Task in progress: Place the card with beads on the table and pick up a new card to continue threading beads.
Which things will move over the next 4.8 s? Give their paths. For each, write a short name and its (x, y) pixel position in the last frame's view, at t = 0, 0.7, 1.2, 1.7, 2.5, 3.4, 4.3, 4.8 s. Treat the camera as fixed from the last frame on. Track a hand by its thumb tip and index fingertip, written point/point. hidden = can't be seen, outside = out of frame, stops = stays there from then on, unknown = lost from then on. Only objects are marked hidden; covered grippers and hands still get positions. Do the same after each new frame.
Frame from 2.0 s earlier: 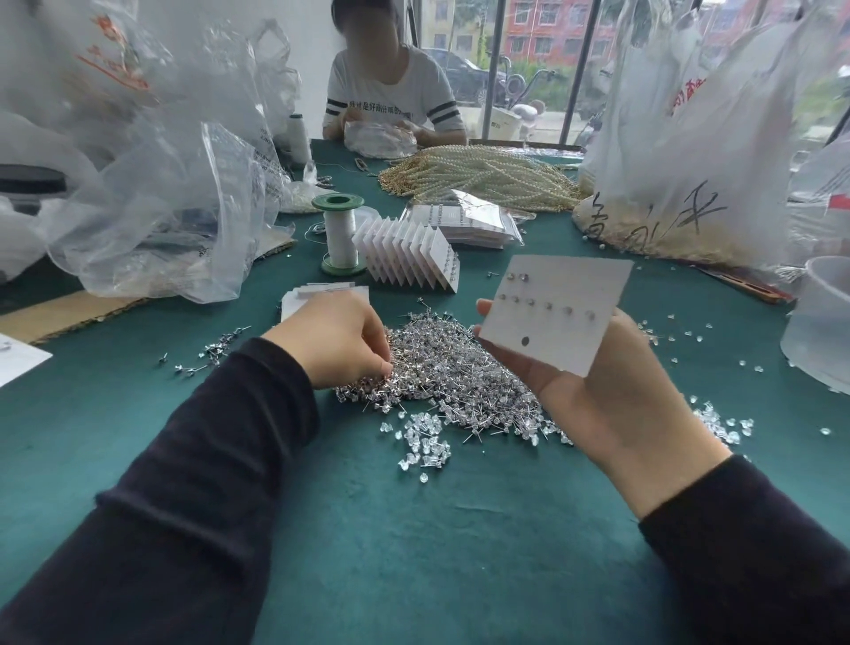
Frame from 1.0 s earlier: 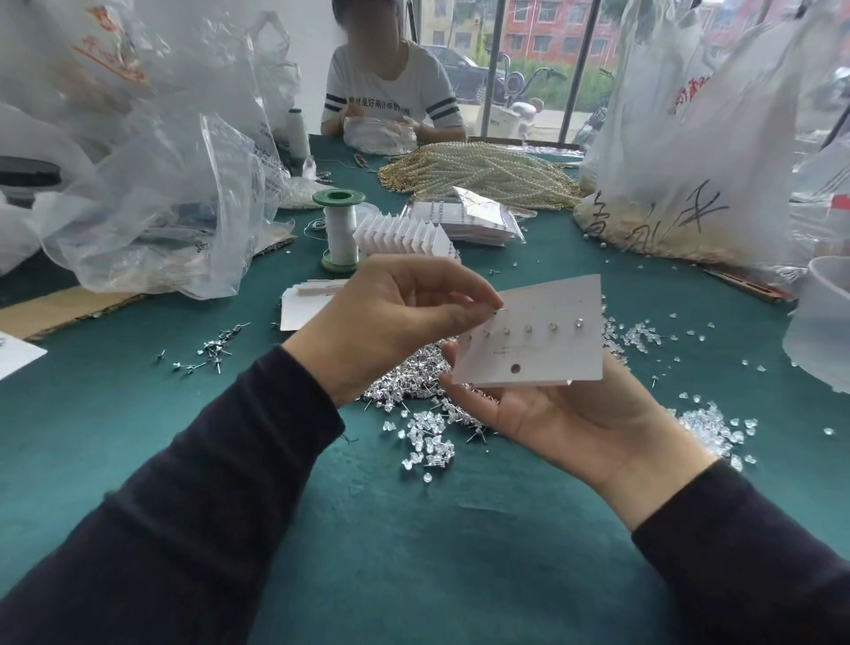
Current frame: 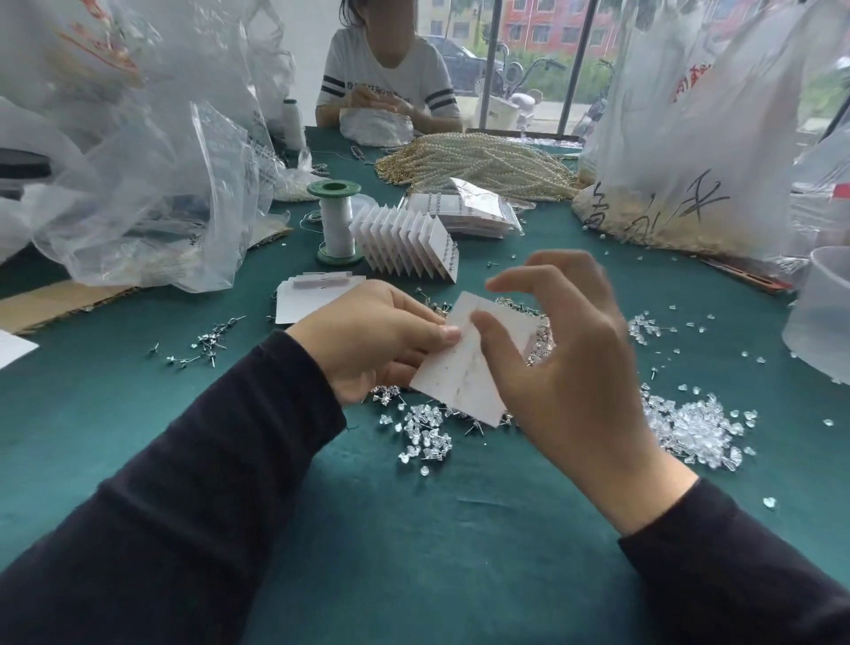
white earring display card: (474, 356) (418, 307) (464, 341) (461, 343) (463, 343) (494, 320) (515, 311) (496, 333)
left hand: (464, 339)/(463, 345) (402, 297)/(397, 296) (458, 319)/(455, 332) (460, 319)/(459, 333) (461, 315)/(464, 343) (403, 361)/(388, 343) (396, 339)/(386, 351) (497, 289)/(496, 289)
right hand: (481, 310)/(490, 293) (416, 448)/(403, 459) (478, 324)/(474, 324) (473, 325)/(468, 326) (472, 323)/(463, 327) (501, 293)/(501, 291) (511, 307)/(496, 294) (478, 317)/(431, 305)

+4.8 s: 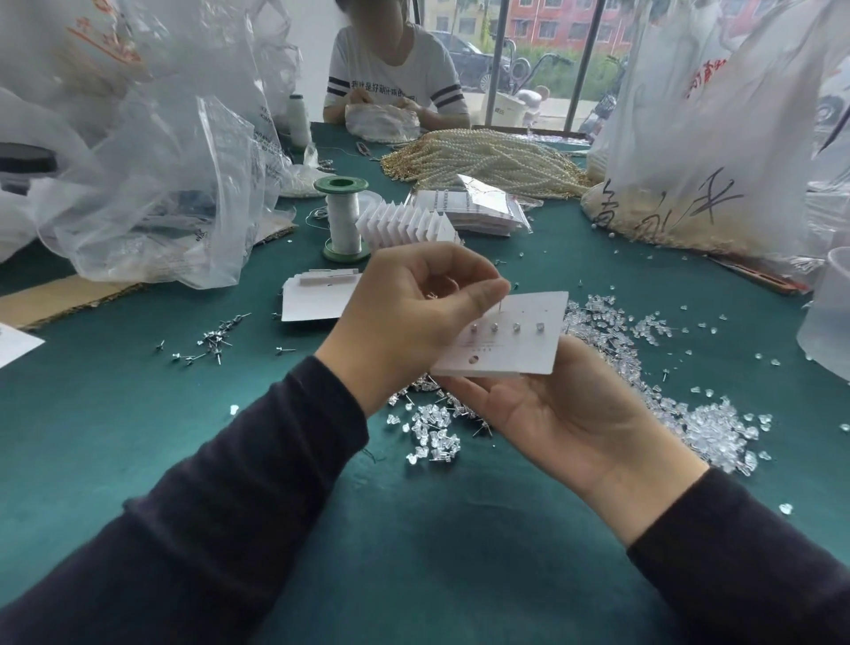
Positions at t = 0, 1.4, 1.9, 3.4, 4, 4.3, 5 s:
white earring display card: (509, 334) (428, 291) (426, 295) (463, 309) (464, 317) (462, 316) (455, 333)
left hand: (510, 289)/(509, 289) (422, 290)/(441, 271) (436, 300)/(437, 279) (476, 318)/(474, 325) (485, 329)/(485, 344) (475, 327)/(483, 337) (474, 336)/(475, 348)
right hand: (491, 317)/(443, 304) (408, 465)/(386, 441) (479, 361)/(466, 368) (493, 317)/(486, 311) (491, 321)/(484, 315) (477, 330)/(473, 326) (472, 344)/(477, 350)

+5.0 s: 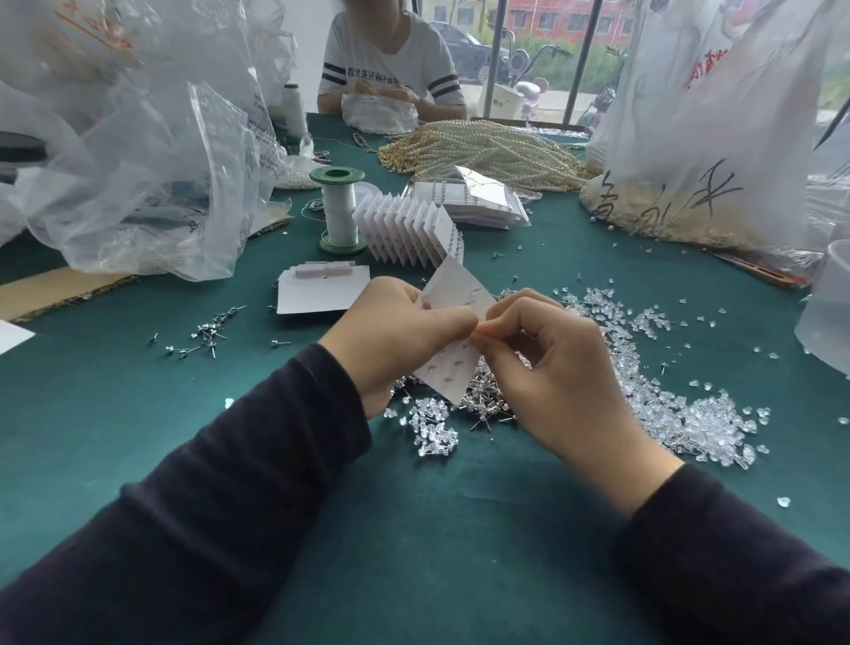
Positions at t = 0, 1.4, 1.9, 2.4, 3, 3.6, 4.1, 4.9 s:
white earring display card: (452, 326) (456, 324) (477, 301) (461, 292) (461, 296) (511, 262) (522, 261) (521, 297)
left hand: (470, 329)/(471, 340) (467, 321)/(468, 331) (494, 324)/(496, 324) (480, 306)/(472, 305) (487, 321)/(493, 323) (403, 311)/(395, 280) (412, 334)/(403, 335) (419, 309)/(391, 346)
right hand: (468, 337)/(473, 342) (476, 327)/(470, 326) (506, 297)/(502, 293) (493, 306)/(493, 294) (482, 319)/(478, 317) (520, 286)/(518, 288) (520, 288)/(526, 285) (543, 282)/(508, 265)

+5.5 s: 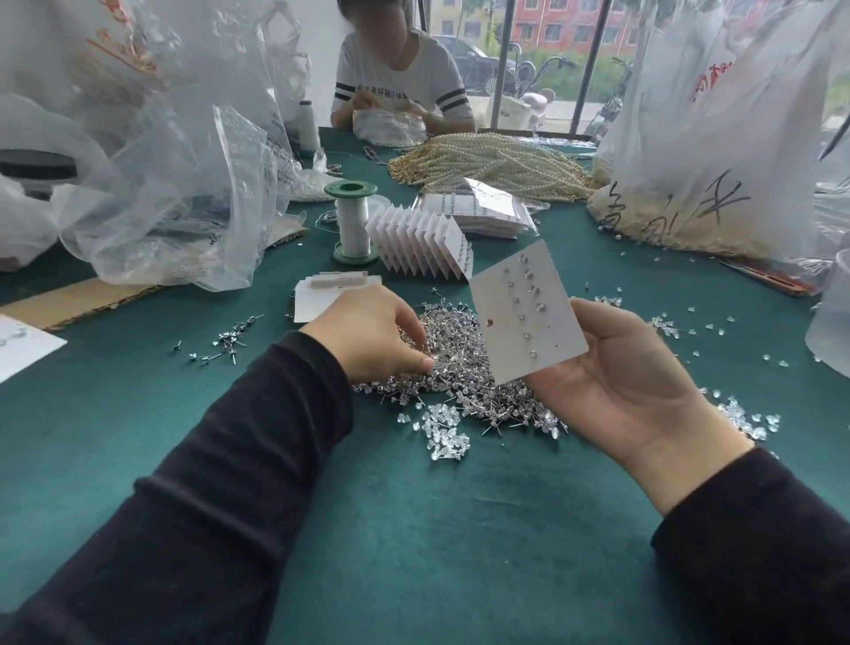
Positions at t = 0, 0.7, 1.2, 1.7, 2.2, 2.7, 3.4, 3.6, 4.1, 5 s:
white earring display card: (527, 311) (529, 316) (524, 322) (518, 335) (519, 333) (504, 285) (465, 289) (469, 300) (472, 306) (481, 338)
left hand: (444, 360)/(436, 342) (412, 343)/(420, 336) (492, 302)/(482, 294) (537, 322)/(531, 311) (559, 346)/(543, 324) (473, 290)/(485, 292) (430, 290)/(432, 284) (436, 303)/(436, 300) (442, 308)/(435, 304) (479, 324)/(480, 329)
right hand: (553, 294)/(512, 280) (552, 301)/(511, 286) (529, 304)/(475, 284) (508, 307)/(460, 285) (511, 311)/(469, 296) (528, 295)/(538, 265) (432, 439)/(421, 448) (433, 438)/(428, 449) (472, 354)/(454, 353) (491, 319)/(486, 320)

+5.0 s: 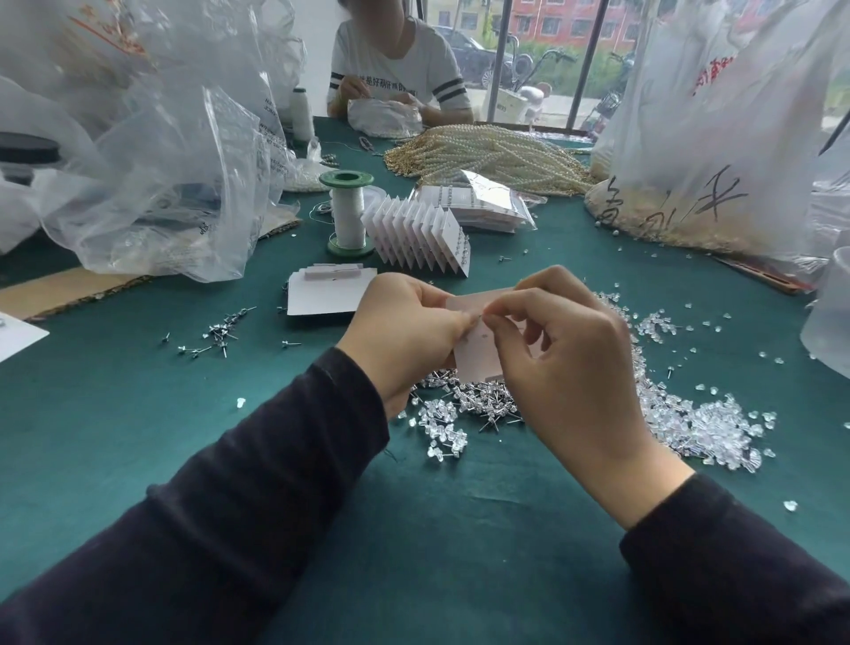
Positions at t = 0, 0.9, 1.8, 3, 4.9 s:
white earring display card: (481, 332) (486, 330) (528, 304) (592, 376) (541, 422)
left hand: (478, 318)/(479, 323) (482, 312)/(484, 323) (413, 366)/(408, 346) (419, 346)/(401, 347) (506, 368)/(513, 358)
right hand: (491, 314)/(486, 314) (494, 313)/(495, 317) (539, 273)/(538, 271) (598, 352)/(551, 319) (535, 411)/(503, 368)

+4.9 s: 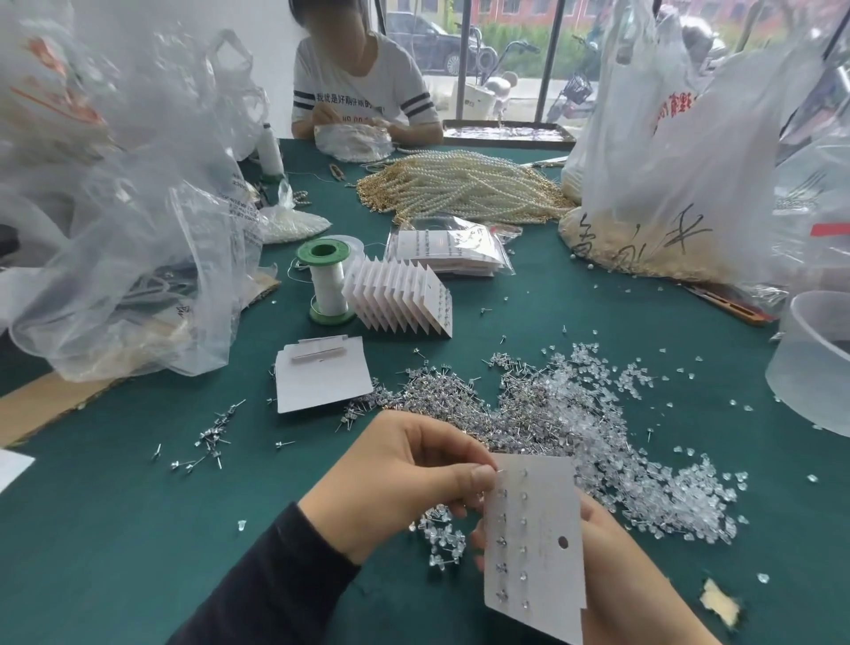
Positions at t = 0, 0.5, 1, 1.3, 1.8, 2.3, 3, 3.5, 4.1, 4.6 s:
white earring display card: (534, 543) (507, 504) (451, 413) (445, 398) (432, 472) (465, 550) (454, 591) (458, 593) (463, 609) (473, 609)
left hand: (497, 487)/(504, 484) (493, 434)/(494, 456) (407, 381)/(418, 402) (393, 372)/(412, 390) (373, 442)/(390, 479) (390, 536)/(424, 571) (415, 567)/(433, 581) (416, 565)/(432, 585) (409, 563)/(425, 620) (422, 548)/(431, 616)
right hand: (528, 527)/(494, 472) (486, 455)/(477, 440) (419, 539)/(442, 531) (425, 562)/(430, 567) (464, 512)/(447, 492) (493, 465)/(496, 463) (430, 555)/(424, 563) (432, 559)/(423, 569) (439, 568)/(439, 577) (443, 558)/(447, 576)

